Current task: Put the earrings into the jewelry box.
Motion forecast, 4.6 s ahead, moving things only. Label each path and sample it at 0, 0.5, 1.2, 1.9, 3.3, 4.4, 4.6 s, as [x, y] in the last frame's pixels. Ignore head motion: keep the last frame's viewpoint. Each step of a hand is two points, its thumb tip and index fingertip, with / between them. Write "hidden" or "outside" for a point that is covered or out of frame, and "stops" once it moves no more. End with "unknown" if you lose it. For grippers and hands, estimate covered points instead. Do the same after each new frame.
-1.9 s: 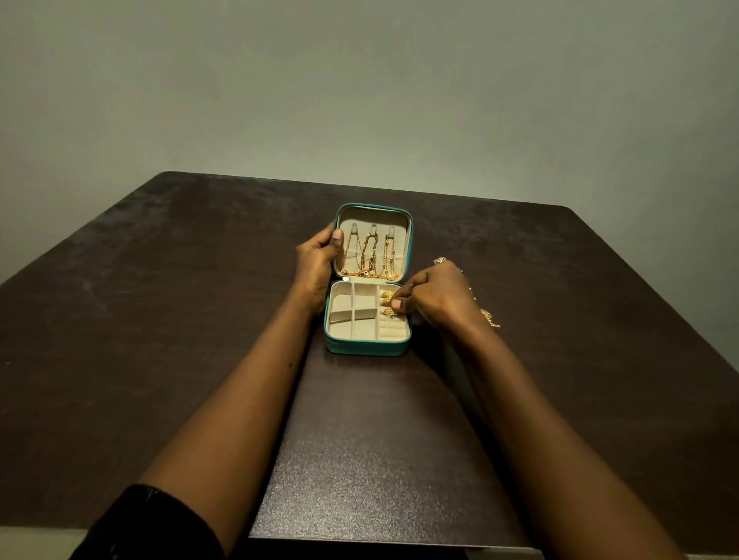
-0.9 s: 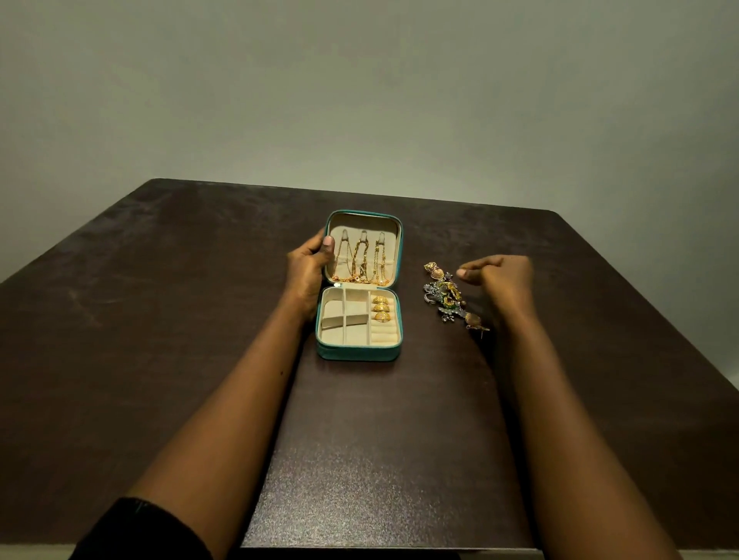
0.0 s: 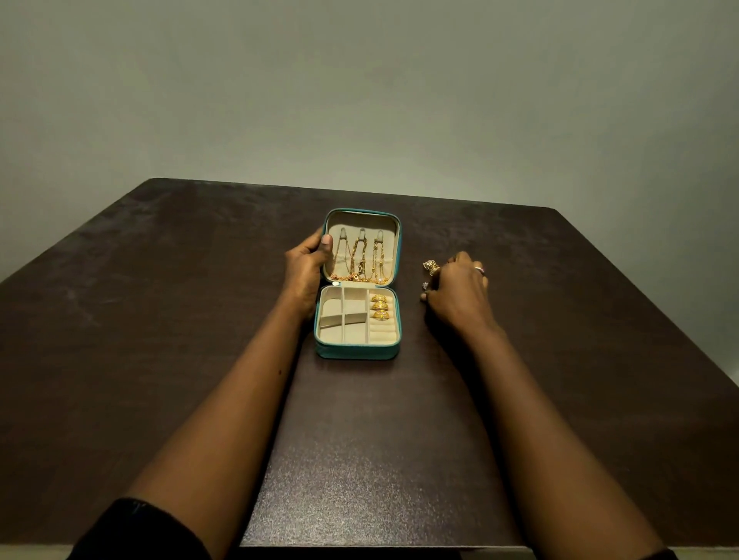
silver ring: hidden [452, 265] [441, 242] [389, 273] [379, 308] [378, 321] [381, 321]
right hand: [431, 282]/[438, 276] [450, 259]/[447, 268] [441, 260]/[435, 246] [398, 281]/[389, 259] [383, 306]/[375, 297] [387, 329]/[389, 315] [416, 306]/[415, 297]

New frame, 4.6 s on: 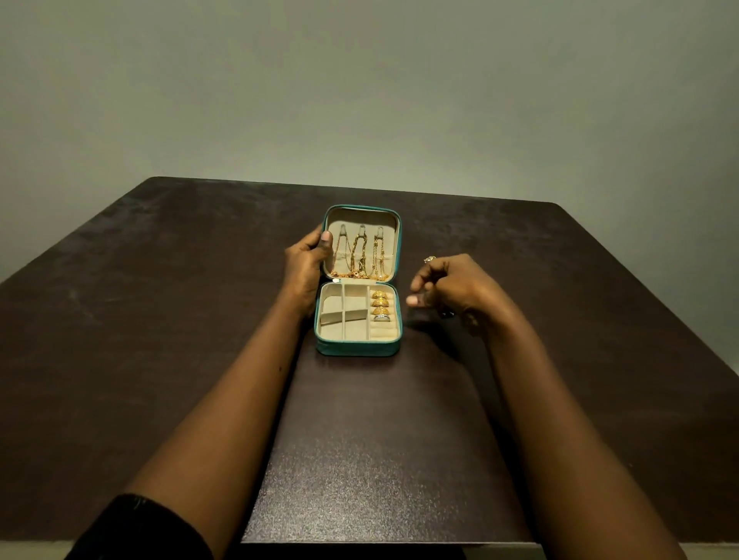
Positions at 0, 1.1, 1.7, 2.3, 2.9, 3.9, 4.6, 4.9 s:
gold ring: hidden [452, 267] [453, 257] [445, 251] [392, 264] [382, 314] [380, 325] [380, 325]
right hand: [416, 303]/[415, 293] [453, 267]/[448, 262] [451, 260]/[447, 259] [440, 256]/[440, 246] [398, 272]/[389, 265] [394, 315]/[385, 311] [388, 325]/[381, 319] [393, 325]/[390, 321]

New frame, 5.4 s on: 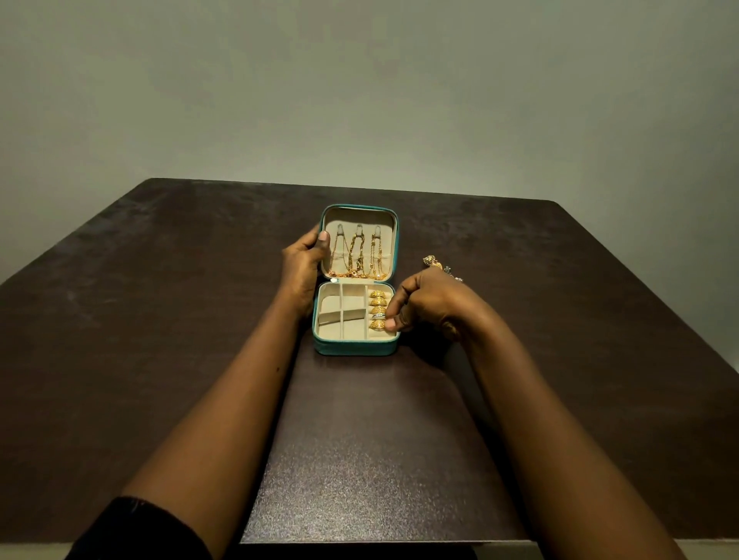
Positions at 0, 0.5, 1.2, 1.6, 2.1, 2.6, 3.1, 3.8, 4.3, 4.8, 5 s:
gold bell earring: [474, 313] [474, 313] [474, 313] [474, 313] [481, 315] [485, 289] [488, 262] [488, 252] [460, 256] [400, 255] [385, 257]
gold bell earring: [432, 262] [432, 262] [432, 262] [432, 262] [432, 262] [432, 262] [433, 264] [451, 255] [425, 229] [382, 246] [355, 249]
left hand: [325, 238]/[330, 228] [327, 243]/[331, 235] [329, 244]/[323, 231] [390, 243]/[389, 222] [421, 262]/[431, 256] [419, 256]/[417, 241] [427, 252]/[413, 248] [449, 255]/[445, 253] [410, 220]/[423, 212] [375, 234]/[381, 226] [344, 239]/[356, 228]
right hand: [391, 325]/[388, 319] [431, 289]/[434, 280] [473, 277]/[474, 278] [473, 282]/[474, 283] [487, 326]/[470, 315] [469, 286]/[478, 286] [495, 246]/[481, 240] [490, 250]/[487, 238] [461, 248]/[457, 240] [404, 246]/[395, 239] [389, 252]/[379, 243]

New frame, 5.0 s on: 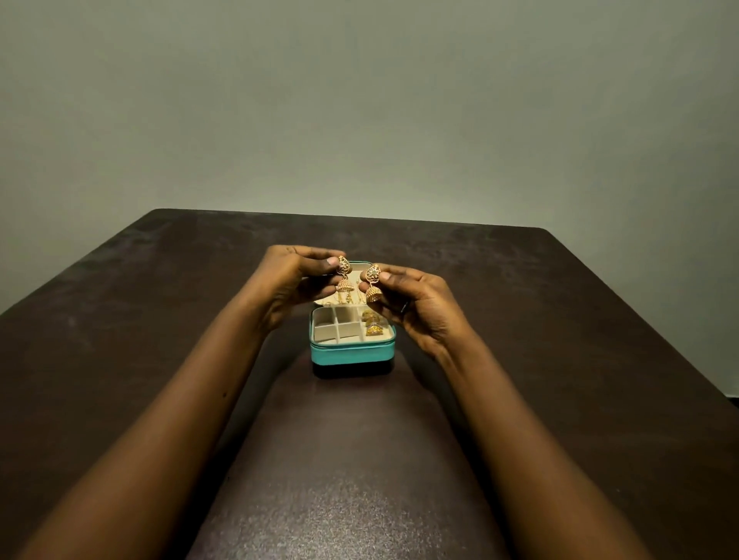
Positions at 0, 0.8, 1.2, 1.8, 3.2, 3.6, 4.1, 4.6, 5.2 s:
gold bell earring: [373, 284] [350, 301] [356, 307] [353, 309] [326, 327] [321, 329] [323, 325] [323, 328] hidden
gold bell earring: [344, 277] [319, 302] [321, 320] [323, 329] stops
left hand: [334, 267]/[345, 257] [310, 287]/[321, 282] [317, 303]/[323, 299] [335, 307]/[326, 304] [306, 301]/[318, 302] [311, 304]/[319, 303] [311, 300]/[321, 304] [312, 301]/[319, 301] [316, 304]/[318, 302]
right hand: [377, 280]/[367, 270] [348, 298]/[344, 284] [351, 305]/[347, 293] [350, 308]/[346, 295] [327, 307]/[312, 288] [327, 321]/[313, 314] [319, 307]/[322, 303] [320, 311]/[326, 306] [321, 327]/[319, 317]

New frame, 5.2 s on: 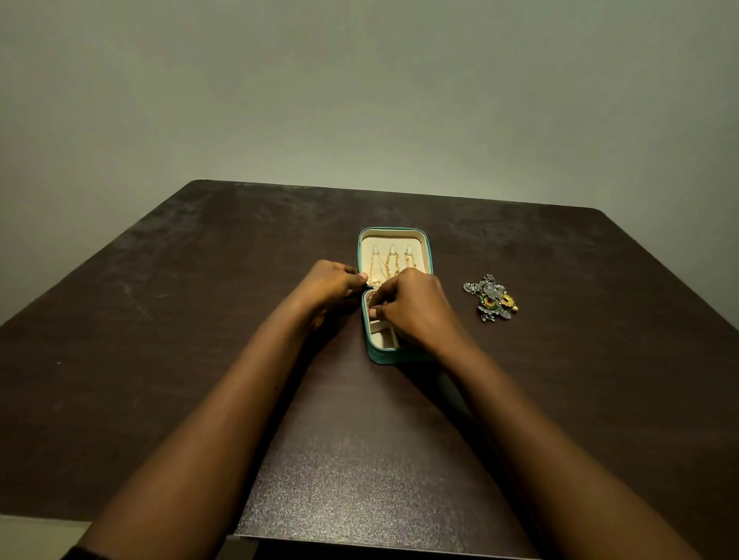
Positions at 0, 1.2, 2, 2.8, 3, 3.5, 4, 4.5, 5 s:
silver dangling earring: [487, 282] [487, 282] [492, 280] [495, 244] [487, 247] [525, 250] [550, 249] stops
silver dangling earring: [473, 289] [473, 289] [473, 289] [473, 289] [473, 289] [473, 289] [478, 286] [481, 272] [487, 253]
left hand: [366, 280]/[366, 279] [404, 270]/[402, 261] [471, 266]/[469, 254] [484, 243]/[477, 220] [485, 232]/[482, 220] [488, 254]/[491, 246] [476, 271]/[480, 266] [483, 246]/[471, 246] [486, 226]/[486, 237]
right hand: [373, 304]/[370, 294] [511, 280]/[510, 283] [497, 269]/[497, 281] [494, 223]/[492, 225] [486, 221]/[483, 226] [528, 227]/[528, 225] [553, 225]/[556, 227] stops

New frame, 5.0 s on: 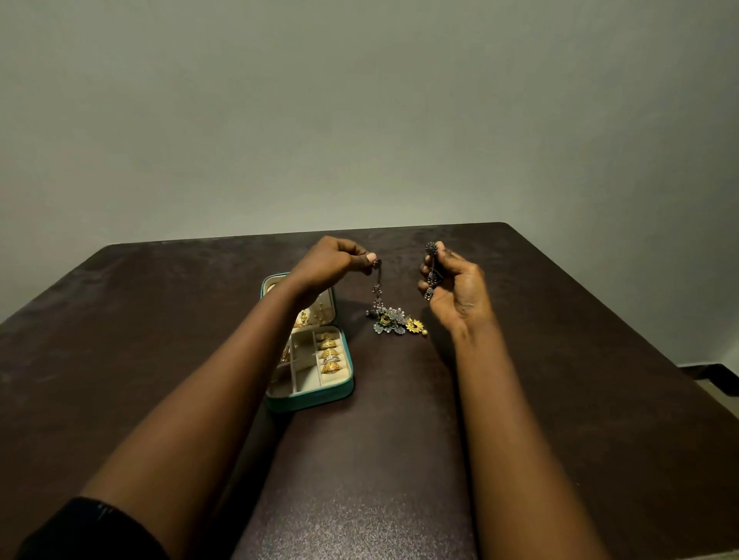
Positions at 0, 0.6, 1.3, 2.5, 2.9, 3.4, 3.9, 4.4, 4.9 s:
silver dangling earring: [431, 271] [395, 269] [358, 272] [316, 298] [306, 324] [299, 335] [306, 343] [308, 346] hidden
silver dangling earring: [378, 284] [366, 268] [325, 273] [300, 297] [299, 323] [299, 335] [299, 345] [298, 349] hidden
left hand: [374, 258]/[377, 268] [357, 249]/[365, 252] [326, 253]/[339, 254] [297, 274]/[304, 274] [297, 306]/[303, 309] [289, 319]/[297, 316] [300, 323]/[297, 324] [298, 321]/[295, 318] [320, 317]/[318, 316]
right hand: [431, 248]/[430, 249] [392, 248]/[387, 250] [355, 247]/[353, 248] [317, 275]/[309, 272] [305, 299]/[299, 296] [300, 310]/[290, 312] [295, 326]/[300, 321] [311, 322]/[310, 317] [390, 289]/[381, 285]

